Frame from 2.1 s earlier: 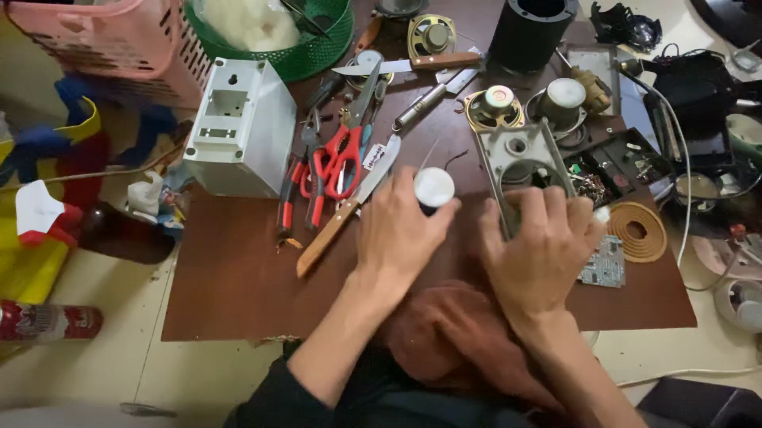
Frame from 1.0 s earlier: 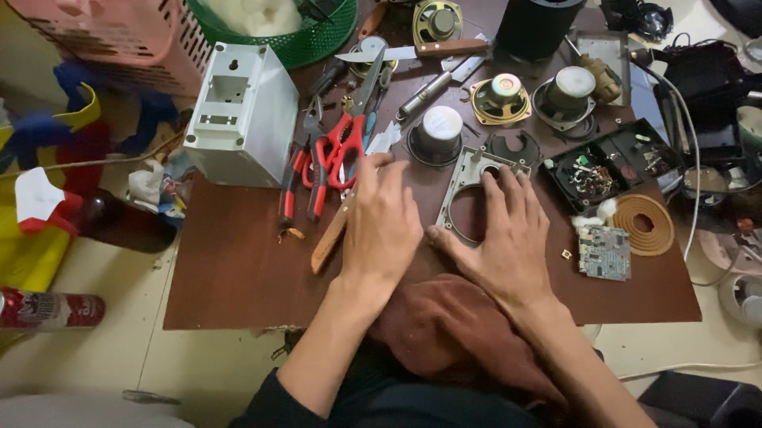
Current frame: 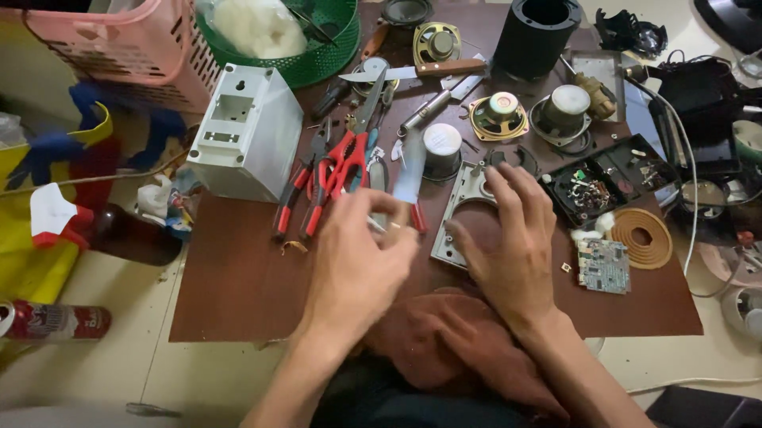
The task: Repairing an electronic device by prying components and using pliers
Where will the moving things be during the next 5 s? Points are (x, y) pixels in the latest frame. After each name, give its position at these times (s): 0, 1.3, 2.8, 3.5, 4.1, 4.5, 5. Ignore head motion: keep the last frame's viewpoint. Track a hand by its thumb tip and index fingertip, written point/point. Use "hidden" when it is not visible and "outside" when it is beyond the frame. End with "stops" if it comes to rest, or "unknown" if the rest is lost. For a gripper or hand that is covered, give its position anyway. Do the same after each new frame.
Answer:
gray plastic speaker faceplate: (472, 216) (470, 212) (471, 209) (491, 209) (498, 195) stops
knife with light wooden handle: (401, 212) (462, 280) (476, 277) (420, 285) (428, 251) (424, 252) (418, 214)
left hand: (409, 242)/(399, 217) (444, 262)/(459, 244) (466, 241)/(466, 233) (449, 246)/(452, 230) (457, 216)/(469, 214) (457, 231)/(468, 228) (451, 201)/(461, 203)
right hand: (449, 221)/(489, 166) (453, 234)/(473, 180) (469, 235)/(473, 182) (464, 254)/(541, 188) (473, 235)/(539, 168) (481, 236)/(540, 169) (491, 244)/(541, 168)

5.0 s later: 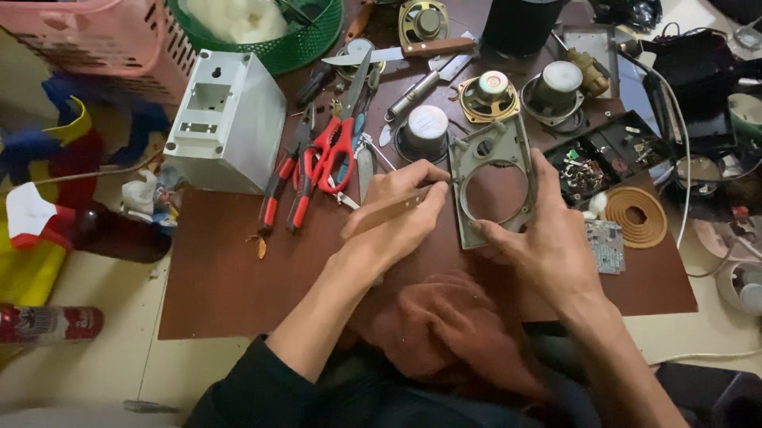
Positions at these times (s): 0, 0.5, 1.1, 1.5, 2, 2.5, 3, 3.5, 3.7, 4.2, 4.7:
gray plastic speaker faceplate: (493, 182) (493, 182) (492, 182) (490, 182) (492, 183) (490, 185) (483, 199) (482, 184) (481, 188) (476, 206) (472, 215)
knife with light wooden handle: (407, 202) (395, 188) (413, 187) (415, 204) (416, 190) (415, 208) (408, 224) (441, 239) (451, 228) (460, 251) (446, 243)
left hand: (440, 187)/(450, 188) (437, 183)/(450, 191) (445, 188)/(449, 197) (444, 202)/(450, 209) (444, 187)/(446, 187) (443, 202)/(451, 206) (442, 188)/(450, 187) (460, 187)/(455, 180) (466, 196)/(460, 192) (475, 205)/(465, 207) (460, 211)/(453, 207)
right hand: (483, 230)/(532, 150) (482, 226)/(534, 147) (480, 227)/(535, 148) (480, 225)/(529, 148) (480, 227)/(532, 149) (479, 227)/(530, 150) (462, 230)/(525, 202) (466, 204)/(523, 148) (468, 215)/(504, 173) (475, 212)/(500, 210) (485, 205)/(496, 209)

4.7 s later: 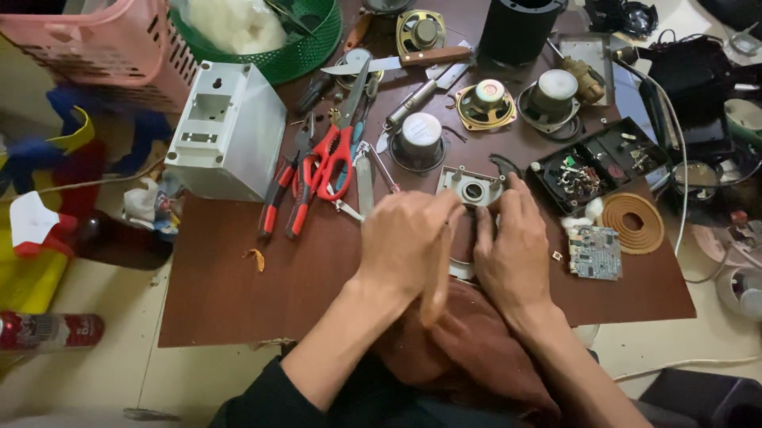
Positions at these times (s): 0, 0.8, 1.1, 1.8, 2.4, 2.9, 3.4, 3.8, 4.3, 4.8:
knife with light wooden handle: (442, 250) (420, 226) (434, 240) (448, 252) (457, 261) (463, 265) (466, 264) (473, 258) stops
left hand: (456, 218)/(448, 214) (435, 208)/(437, 197) (423, 223)/(440, 200) (425, 229)/(437, 213) (438, 224)/(445, 219) (444, 214)/(450, 219) (444, 214)/(451, 222) (445, 207)/(452, 213) (448, 202)/(453, 209) (450, 204)/(455, 209)
right hand: (480, 211)/(492, 216) (492, 215)/(492, 174) (490, 219)/(500, 168) stops

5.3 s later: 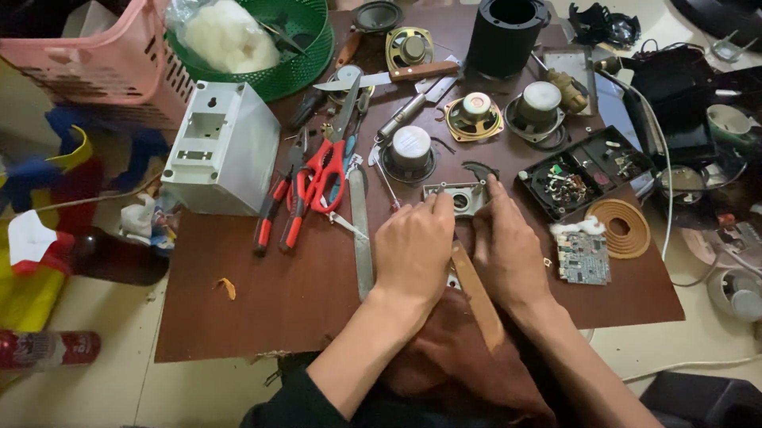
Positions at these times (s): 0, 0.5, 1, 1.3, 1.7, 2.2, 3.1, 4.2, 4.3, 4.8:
knife with light wooden handle: (463, 262) (461, 261) (461, 268) (460, 261) (462, 273) (462, 272) (455, 257) (443, 259) (415, 228) (338, 213)
left hand: (437, 210)/(442, 217) (431, 210)/(438, 215) (435, 220)/(441, 222) (434, 213)/(439, 218) (439, 222)/(444, 225) (438, 219)/(441, 222) (431, 212)/(437, 213) (431, 220)/(432, 217) (438, 208)/(435, 206) (392, 201)/(397, 205)
right hand: (480, 225)/(488, 179) (481, 225)/(489, 178) (481, 225)/(489, 179) (481, 225)/(490, 178) (479, 223)/(488, 177) (481, 223)/(490, 176) (479, 225)/(489, 177) (478, 226)/(482, 180) (478, 223)/(474, 216) (476, 203)/(469, 191)

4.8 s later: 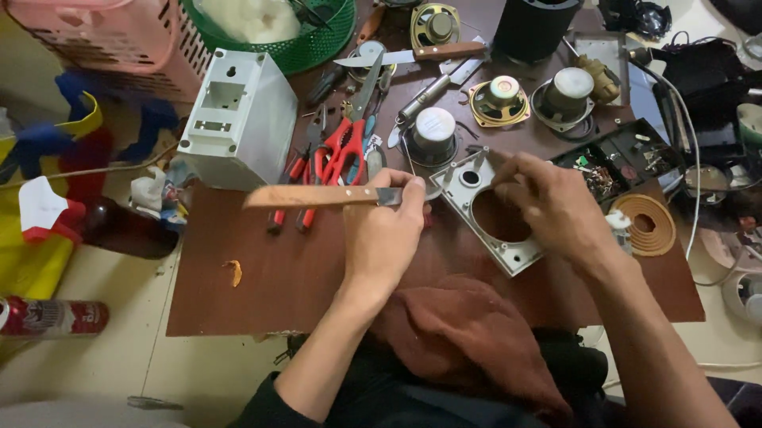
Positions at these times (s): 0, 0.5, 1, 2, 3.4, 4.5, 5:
gray plastic speaker faceplate: (491, 210) (506, 212) (474, 212) (495, 201) stops
knife with light wooden handle: (361, 195) (394, 236) (375, 240) (446, 292) (468, 293) (440, 291) (400, 236)
left hand: (417, 185)/(421, 189) (452, 214)/(455, 215) (409, 202)/(411, 200) (438, 245)/(449, 243) (450, 247)/(458, 241) (452, 241)/(456, 235) (430, 217)/(433, 218)
right hand: (500, 192)/(494, 179) (515, 185)/(502, 188) (478, 166)/(491, 132) (446, 232)/(463, 169) (458, 233)/(462, 167) (448, 232)/(461, 167) (442, 231)/(462, 167)

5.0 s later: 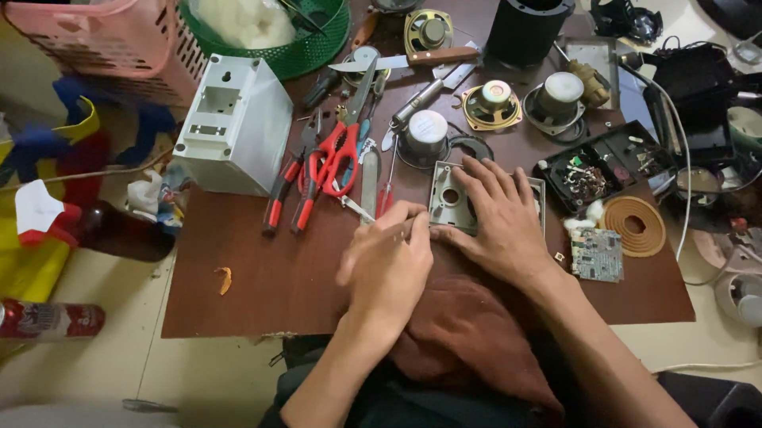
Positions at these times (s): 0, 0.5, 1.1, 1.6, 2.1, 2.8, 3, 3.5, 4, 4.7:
gray plastic speaker faceplate: (486, 203) (485, 205) (486, 205) (487, 205) (487, 205) (467, 222) (466, 220) (470, 218) (452, 233) (454, 227)
knife with light wooden handle: (393, 238) (399, 235) (410, 243) (443, 270) (424, 250) (475, 267) (487, 266) (492, 270) (386, 243) (388, 252)
left hand: (422, 218)/(426, 220) (427, 213)/(435, 214) (425, 220)/(430, 222) (422, 253)/(439, 229) (437, 214)/(440, 214) (455, 220)/(461, 225) (464, 221)/(466, 228) (466, 221)/(469, 225) (440, 213)/(438, 202) (421, 214)/(427, 207)
right hand: (435, 233)/(454, 169) (435, 234)/(452, 171) (437, 234)/(454, 171) (442, 234)/(454, 171) (446, 235)/(454, 173) (489, 212)/(502, 180) (495, 211)/(498, 183) (495, 219)/(493, 166) (465, 213)/(478, 179) (436, 233)/(481, 173)

